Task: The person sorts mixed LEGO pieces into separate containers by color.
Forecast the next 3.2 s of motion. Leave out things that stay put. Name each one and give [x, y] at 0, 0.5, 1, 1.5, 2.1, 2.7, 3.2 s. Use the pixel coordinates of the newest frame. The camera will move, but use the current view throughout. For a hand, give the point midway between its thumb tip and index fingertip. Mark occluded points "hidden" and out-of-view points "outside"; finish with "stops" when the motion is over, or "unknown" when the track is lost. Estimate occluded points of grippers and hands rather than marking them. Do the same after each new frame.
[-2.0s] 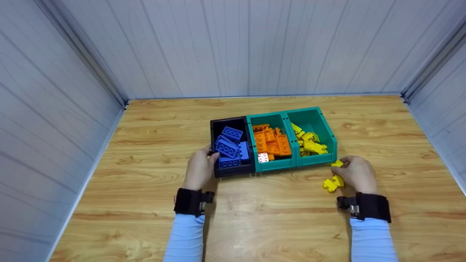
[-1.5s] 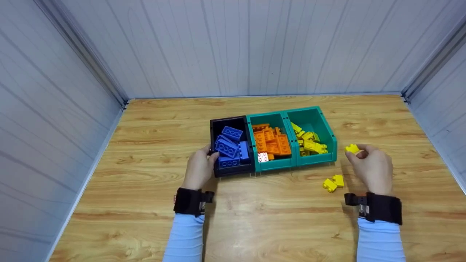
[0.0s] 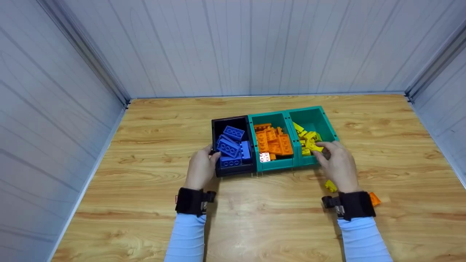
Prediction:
small yellow LEGO brick: [341, 181] [341, 181] [340, 180] [340, 178] [349, 165] [319, 121] [307, 127]
right hand: [313, 147] [331, 165] [333, 180] [335, 181] [342, 163] [314, 122] [306, 122]

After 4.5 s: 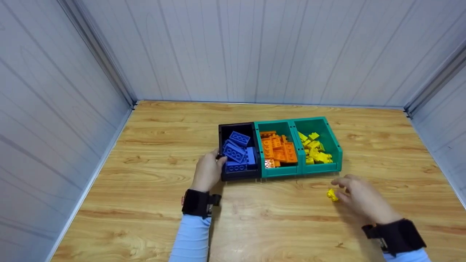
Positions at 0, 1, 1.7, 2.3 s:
small yellow LEGO brick: [332, 195] [328, 209] [339, 153] [313, 127]
right hand: [330, 187] [320, 209] [327, 156] [307, 128]

